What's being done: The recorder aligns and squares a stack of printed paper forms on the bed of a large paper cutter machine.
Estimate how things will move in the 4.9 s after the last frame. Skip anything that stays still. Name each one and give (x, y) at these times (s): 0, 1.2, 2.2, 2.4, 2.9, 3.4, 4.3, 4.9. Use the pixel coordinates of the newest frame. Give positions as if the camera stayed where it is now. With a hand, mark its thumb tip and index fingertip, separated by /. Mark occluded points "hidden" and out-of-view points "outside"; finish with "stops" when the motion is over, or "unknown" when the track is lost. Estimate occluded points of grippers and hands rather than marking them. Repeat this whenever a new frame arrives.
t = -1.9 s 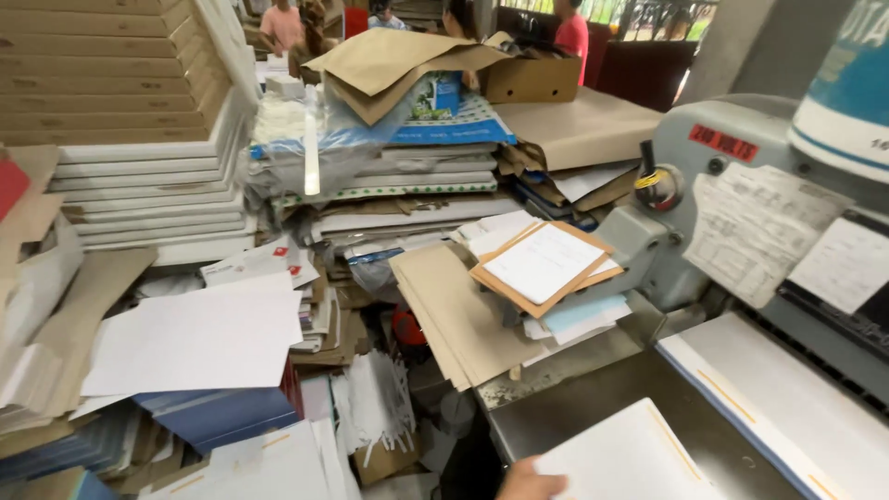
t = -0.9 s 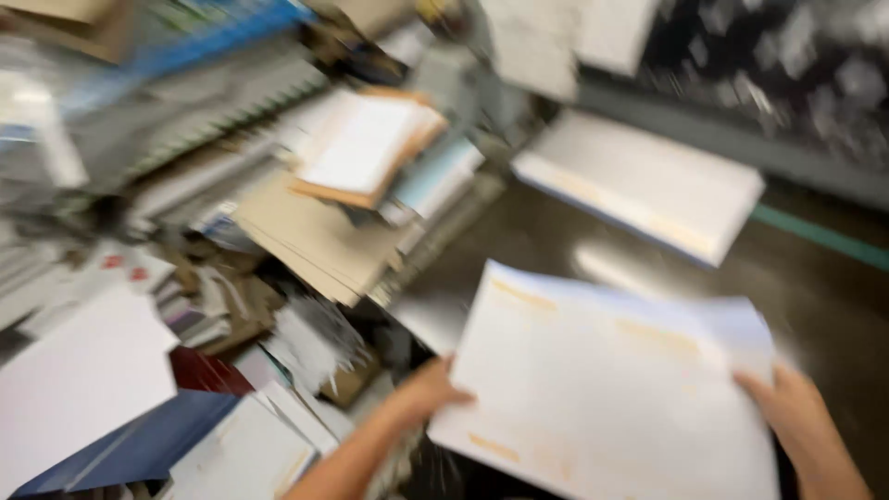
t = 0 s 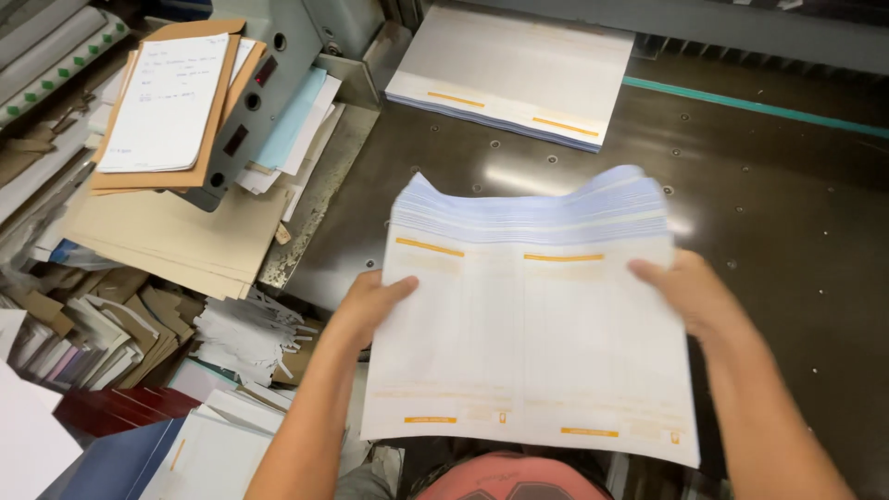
stack of white forms with orange bars: (528, 326) (538, 241) (526, 251) (527, 239) (532, 262) (504, 258) (484, 253) (489, 263)
left hand: (414, 281)/(417, 283) (348, 256)/(339, 222) (358, 272)/(318, 223) (360, 270)/(352, 250) (334, 304)/(313, 260) (319, 288)/(264, 236) (327, 282)/(313, 259) (346, 295)/(327, 262)
right hand: (629, 269)/(625, 264) (743, 216)/(750, 178) (702, 259)/(714, 216) (715, 254)/(715, 241) (724, 259)/(753, 220) (710, 262)/(756, 205) (676, 249)/(674, 224) (695, 261)/(733, 225)

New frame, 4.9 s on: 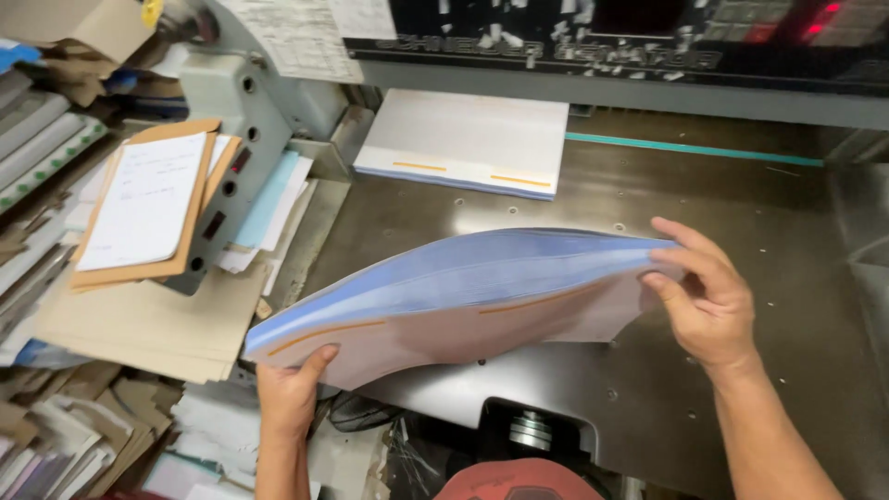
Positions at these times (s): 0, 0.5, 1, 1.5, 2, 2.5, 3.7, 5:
stack of white forms with orange bars: (465, 303) (514, 295) (490, 308) (483, 287) (497, 293) (476, 292) (481, 303) (456, 357)
left hand: (335, 349)/(315, 320) (343, 348)/(333, 327) (329, 351)/(309, 316) (341, 335)/(293, 298) (343, 348)/(311, 308) (337, 340)/(307, 307) (352, 377)/(316, 332) (434, 475)/(446, 459)
right hand: (649, 280)/(671, 244) (674, 294)/(671, 296) unknown

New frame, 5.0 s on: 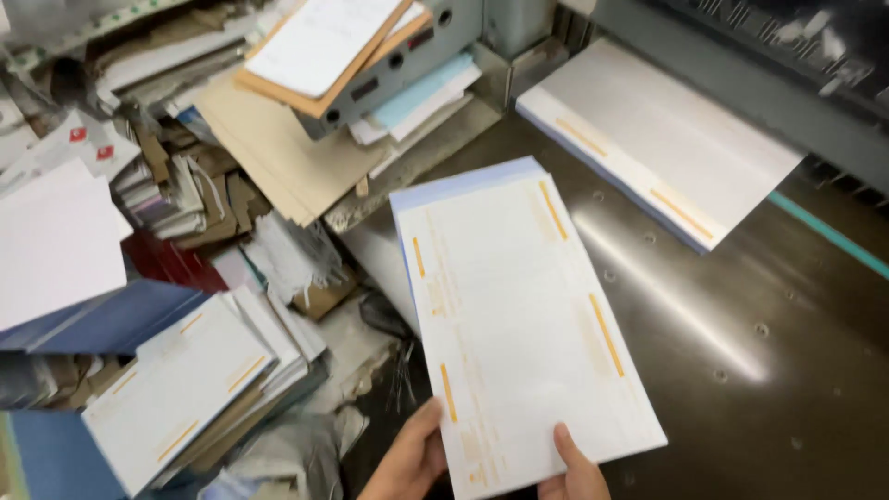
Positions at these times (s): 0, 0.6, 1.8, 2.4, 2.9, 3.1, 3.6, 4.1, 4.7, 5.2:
stack of white forms with orange bars: (517, 326) (511, 335) (508, 315) (531, 204) (562, 246) (569, 249) (566, 254) (574, 265) (568, 257) (582, 239)
left hand: (440, 407)/(455, 401) (438, 402)/(424, 373) (442, 282)/(444, 290) (413, 265)/(411, 224) (424, 278)/(428, 242) (430, 261)/(431, 233) (416, 244)/(421, 218) (429, 266)/(416, 212) (430, 267)/(425, 238) (425, 284)/(413, 227)
right hand: (562, 425)/(567, 411) (595, 358)/(591, 349) (553, 285)/(548, 271) (641, 253)/(649, 194) (713, 243)/(703, 208) (705, 253)/(700, 222) (728, 243)/(696, 222) (715, 255)/(705, 227) (700, 257)/(689, 234) (677, 254)/(696, 219)

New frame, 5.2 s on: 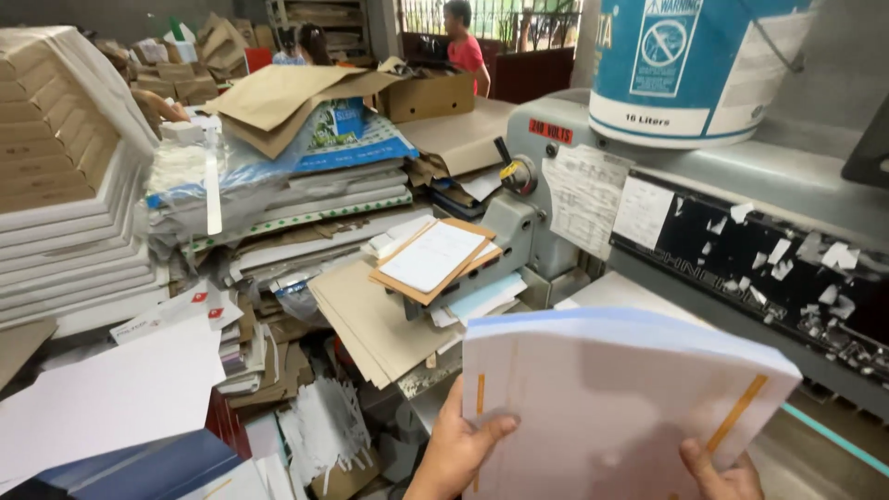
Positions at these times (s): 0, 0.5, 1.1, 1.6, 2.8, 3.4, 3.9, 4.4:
stack of white forms with orange bars: (611, 410) (605, 414) (581, 417) (575, 486) outside outside (638, 493) (666, 454)
left hand: (505, 413)/(498, 375) (503, 413)/(502, 395) (494, 446)/(485, 408) outside (464, 480)/(468, 480) (531, 430)/(530, 425) (540, 399)/(548, 399) (536, 389)/(539, 369)
right hand: (691, 442)/(701, 416) (693, 443)/(692, 426) (660, 469)/(661, 450) (607, 413)/(617, 400) outside outside outside outside

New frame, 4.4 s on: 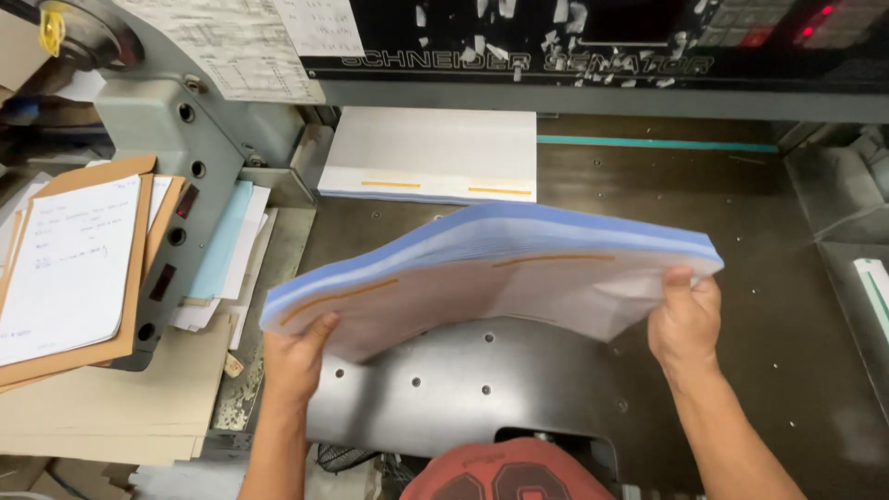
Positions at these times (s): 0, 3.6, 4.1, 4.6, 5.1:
stack of white forms with orange bars: (489, 278) (551, 313) (632, 348) (638, 350) (603, 382)
left hand: (336, 317)/(323, 289) (520, 333)/(504, 312) (614, 297)/(592, 249) (560, 457)/(537, 395) (506, 402)/(519, 376)

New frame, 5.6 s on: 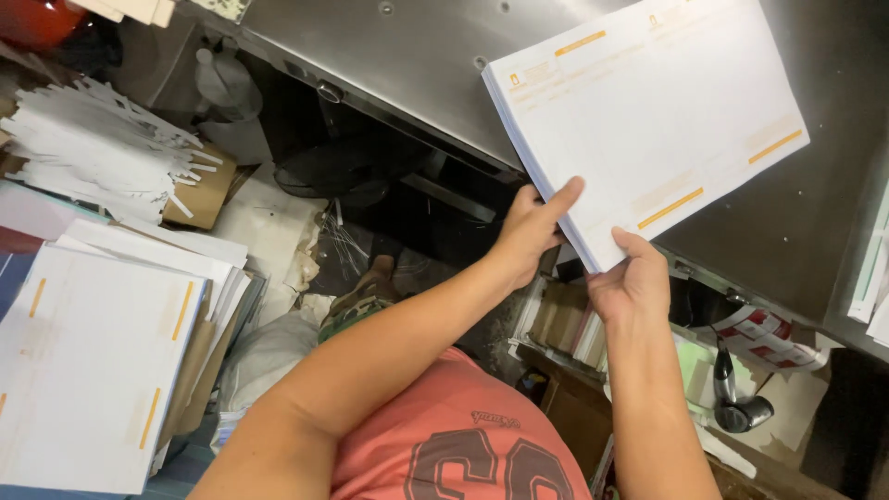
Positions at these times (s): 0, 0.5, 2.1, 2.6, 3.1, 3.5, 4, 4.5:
stack of white forms with orange bars: (646, 118) (633, 113) (606, 6) outside outside outside outside outside
left hand: (576, 182)/(565, 185) (553, 191)/(544, 170) (403, 35)/outside outside outside outside outside (438, 48)/(435, 25)
right hand: (619, 231)/(620, 212) (595, 227)/(599, 200) unknown

